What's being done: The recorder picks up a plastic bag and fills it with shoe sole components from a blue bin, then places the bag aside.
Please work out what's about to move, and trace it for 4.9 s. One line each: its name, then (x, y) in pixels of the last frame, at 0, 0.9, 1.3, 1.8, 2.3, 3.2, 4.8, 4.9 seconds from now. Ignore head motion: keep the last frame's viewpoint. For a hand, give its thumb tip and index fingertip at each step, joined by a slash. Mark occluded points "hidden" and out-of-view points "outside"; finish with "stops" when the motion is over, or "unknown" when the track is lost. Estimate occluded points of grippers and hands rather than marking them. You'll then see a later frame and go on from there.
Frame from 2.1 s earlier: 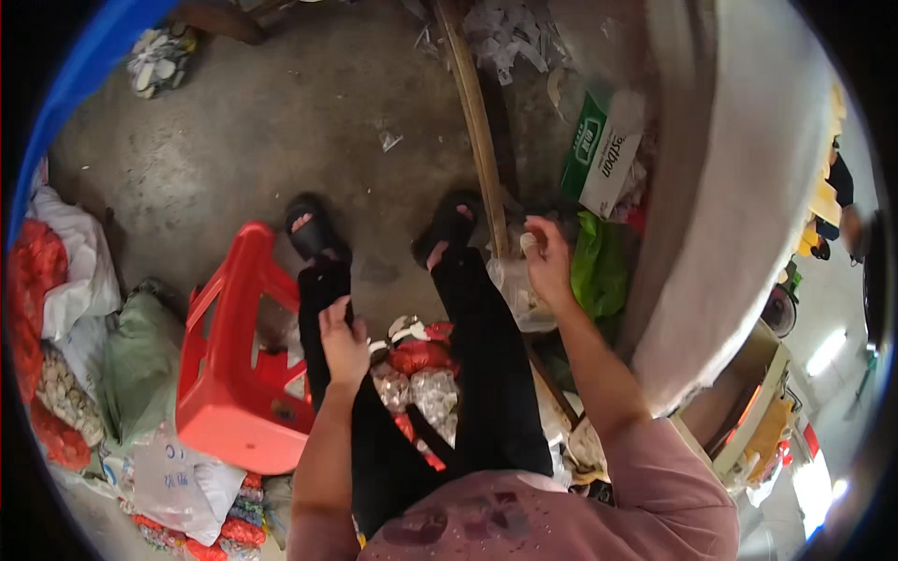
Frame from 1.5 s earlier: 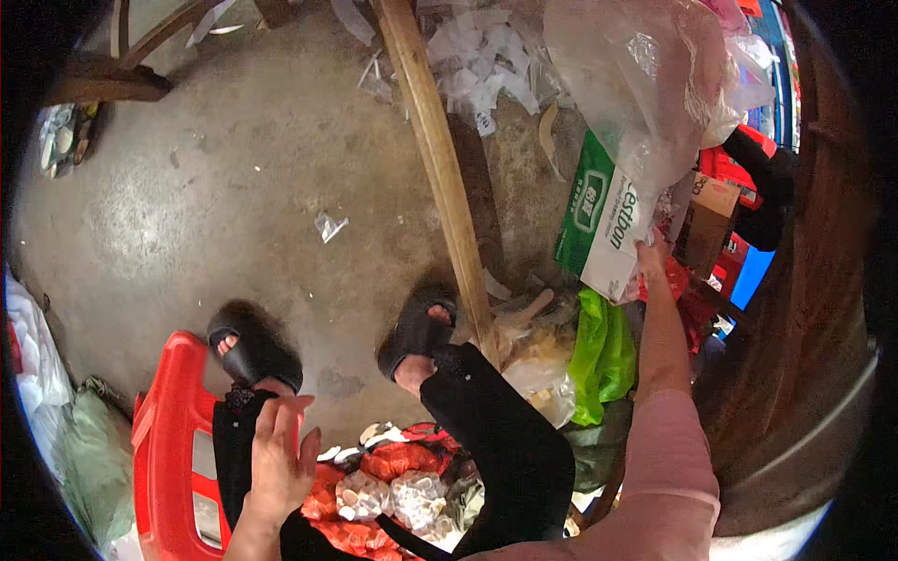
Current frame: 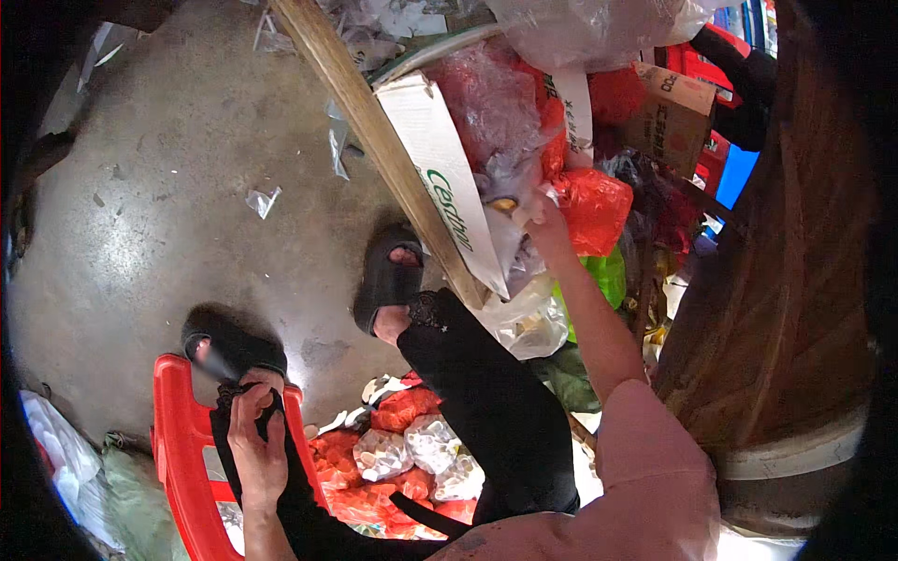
translucent smiley-face plastic bag: (514, 224) (539, 215) (538, 221) (575, 220) (496, 243) (417, 224) (284, 409) (277, 424)
crumpled smiley-face plastic bag: hidden hidden hidden hidden (564, 181) (548, 227) stops
left hand: (276, 415)/(269, 392) (280, 412)/(270, 396) (283, 413)/(275, 397) (298, 415)/(289, 395) (450, 293)/(455, 284) (400, 268)/(339, 256) (230, 493)/(210, 465) (230, 508)/(211, 481)
right hand: (539, 220)/(536, 204) (582, 196)/(583, 193) (594, 214)/(608, 208) (608, 225)/(626, 219) (529, 272)/(527, 247) (485, 247)/(485, 218) (348, 295)/(342, 272) (336, 320)/(326, 304)

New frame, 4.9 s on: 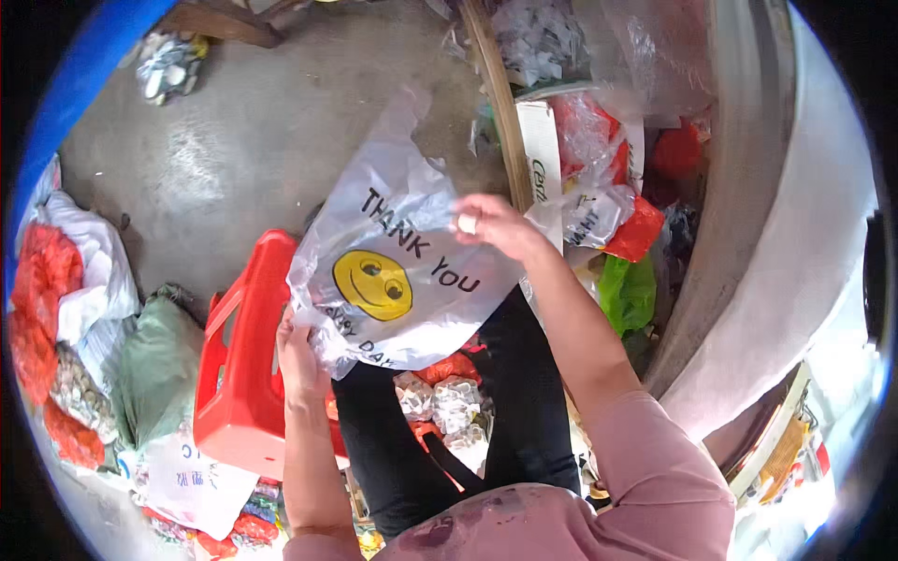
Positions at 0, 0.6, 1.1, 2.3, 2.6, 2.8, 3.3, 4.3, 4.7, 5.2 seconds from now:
translucent smiley-face plastic bag: (396, 262) (369, 277) (365, 252) (170, 543) hidden hidden hidden hidden hidden hidden
crumpled smiley-face plastic bag: (589, 210) (589, 210) (601, 181) (665, 372) (665, 372) hidden hidden hidden hidden hidden
left hand: (313, 321)/(313, 292) (420, 359)/(391, 315) (353, 286)/(355, 276) outside unknown
right hand: (461, 212)/(453, 206) (429, 299)/(426, 301) (576, 222)/(578, 214) outside unknown

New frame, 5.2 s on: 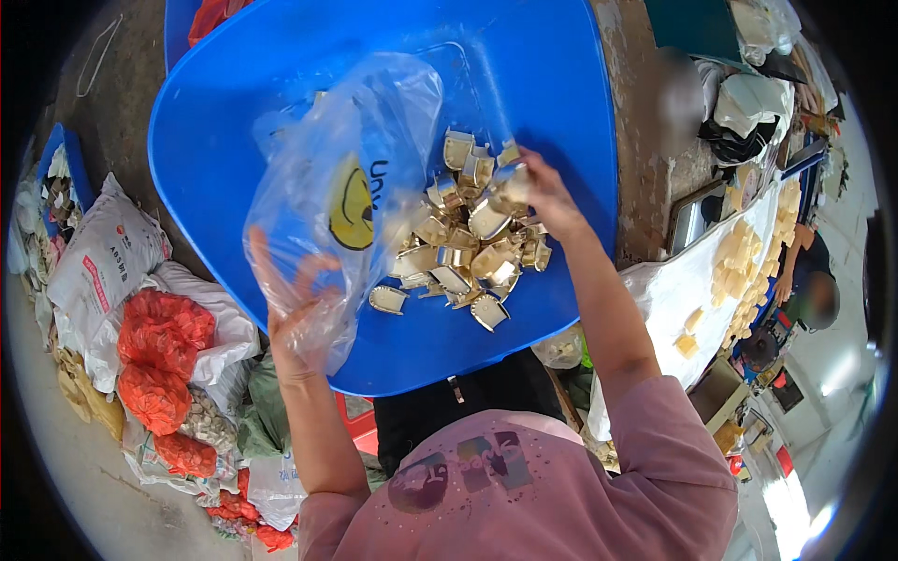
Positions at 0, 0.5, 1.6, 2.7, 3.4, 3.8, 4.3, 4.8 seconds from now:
translucent smiley-face plastic bag: (341, 203) (349, 209) (305, 262) (294, 255) (312, 237) (315, 239) (312, 250) (310, 248)
handful of gold heel pieces: (505, 189) (372, 207) hidden hidden hidden hidden hidden hidden
handful of gold heel pieces: hidden hidden (322, 134) (464, 76) hidden hidden hidden hidden
handful of gold heel pieces: hidden hidden hidden hidden (458, 151) (514, 141) hidden hidden
left hand: (306, 311)/(265, 239) (341, 316)/(305, 258) (319, 349)/(264, 304) (253, 352)/(239, 302) (301, 348)/(224, 293) (306, 345)/(210, 303) (314, 353)/(205, 311) (308, 357)/(219, 309)
right hand: (502, 196)/(502, 169) (398, 170)/(353, 177) (336, 113)/(341, 84) (465, 85)/(444, 34) (444, 154)/(463, 130) (527, 121)/(521, 105) (421, 193)/(422, 129) (470, 173)/(466, 151)

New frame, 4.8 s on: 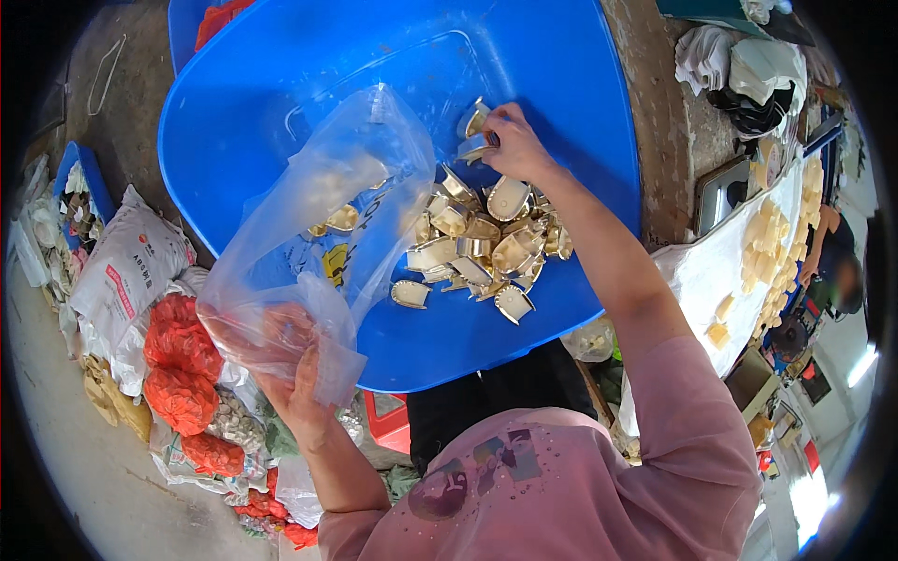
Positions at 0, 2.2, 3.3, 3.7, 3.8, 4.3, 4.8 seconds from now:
handful of gold heel pieces: hidden hidden hidden (474, 169) (499, 164) (443, 176) hidden
left hand: (321, 351)/(232, 306) (338, 352)/(248, 323) (330, 356)/(262, 320) (325, 356)/(253, 320) (326, 356)/(251, 317) (336, 352)/(259, 311) (324, 358)/(252, 321)
right hand: (487, 161)/(481, 139) (405, 219)/(396, 158) (431, 219)/(422, 184) (487, 192)/(476, 165) (508, 179)/(501, 152) (453, 179)/(439, 141) (495, 200)/(474, 168)

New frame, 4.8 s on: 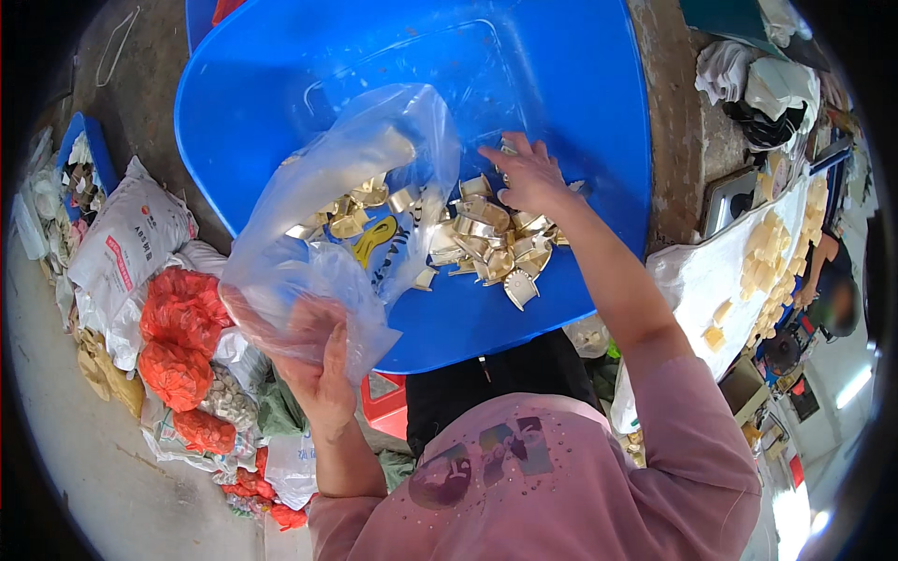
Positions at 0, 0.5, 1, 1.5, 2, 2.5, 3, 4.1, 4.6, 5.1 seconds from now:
translucent smiley-face plastic bag: (344, 224) (345, 231) (351, 233) (323, 237) (328, 206) (374, 148) (366, 157) stops
handful of gold heel pieces: hidden hidden (512, 135) (375, 200) hidden hidden hidden hidden hidden hidden
handful of gold heel pieces: hidden hidden hidden hidden (539, 184) (476, 134) hidden hidden hidden hidden
handful of gold heel pieces: hidden hidden hidden hidden hidden hidden hidden (539, 203) (477, 147) hidden
left hand: (334, 332)/(263, 291) (322, 342)/(253, 296) (326, 347)/(257, 301) (292, 343)/(241, 290) (265, 355)/(189, 235) (361, 312)/(273, 201) (362, 307)/(255, 231) (367, 291)/(247, 223) (358, 306)/(256, 236) (353, 300)/(255, 238)
right hand: (507, 188)/(488, 156) (512, 176)/(494, 156) (522, 138)/(523, 125) (390, 203)/(372, 163) (565, 190)/(541, 179) (481, 158)/(466, 114) (536, 234)/(517, 180) (551, 215)/(555, 189) (506, 151)/(501, 117) (555, 225)/(524, 191)

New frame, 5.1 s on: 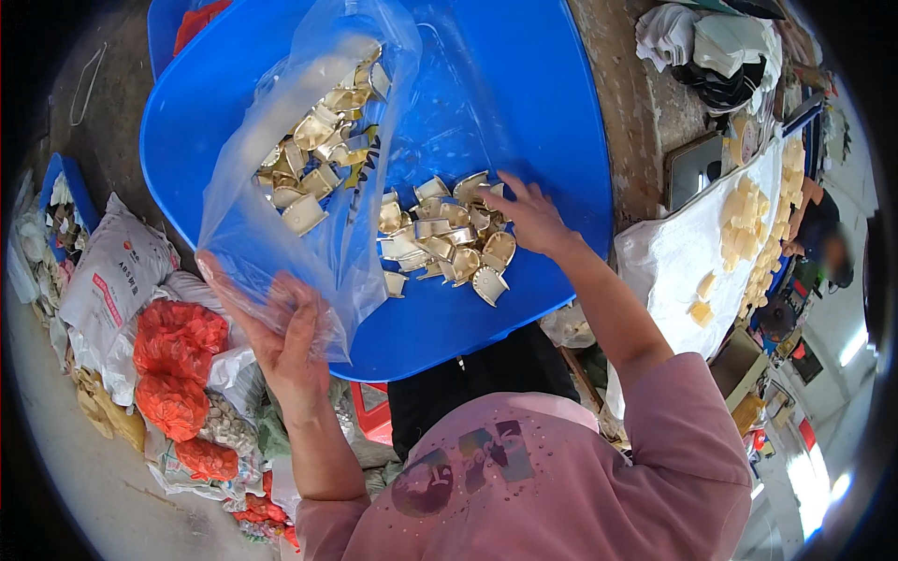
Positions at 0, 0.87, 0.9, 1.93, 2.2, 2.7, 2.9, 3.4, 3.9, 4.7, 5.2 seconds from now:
translucent smiley-face plastic bag: (309, 175) (300, 182) (296, 188) (294, 188) (289, 198) (299, 194) (297, 191) (305, 195) (302, 196) (300, 209) (305, 209)
handful of gold heel pieces: hidden hidden hidden hidden hidden (492, 163) (351, 176) hidden hidden hidden hidden
handful of gold heel pieces: hidden hidden hidden hidden hidden hidden hidden (438, 202) (445, 158) hidden hidden
handful of gold heel pieces: hidden hidden hidden hidden hidden hidden hidden hidden hidden (435, 209) (421, 173)
left hand: (310, 309)/(217, 260) (298, 314)/(211, 273) (297, 315)/(211, 273) (301, 317)/(208, 273) (294, 317)/(203, 277) (303, 315)/(213, 270) (301, 315)/(212, 267) (306, 306)/(216, 261) (297, 307)/(224, 262) (288, 322)/(236, 276) (273, 326)/(243, 284)
right hand: (521, 218)/(485, 187) (333, 189)/(330, 142) (337, 195)/(333, 149) (293, 166)/(290, 142) (402, 160)/(394, 132) (490, 174)/(492, 161) (378, 189)/(361, 140) (448, 224)/(439, 187) (456, 160)/(449, 126) (430, 254)/(411, 216) (406, 209)/(402, 154)

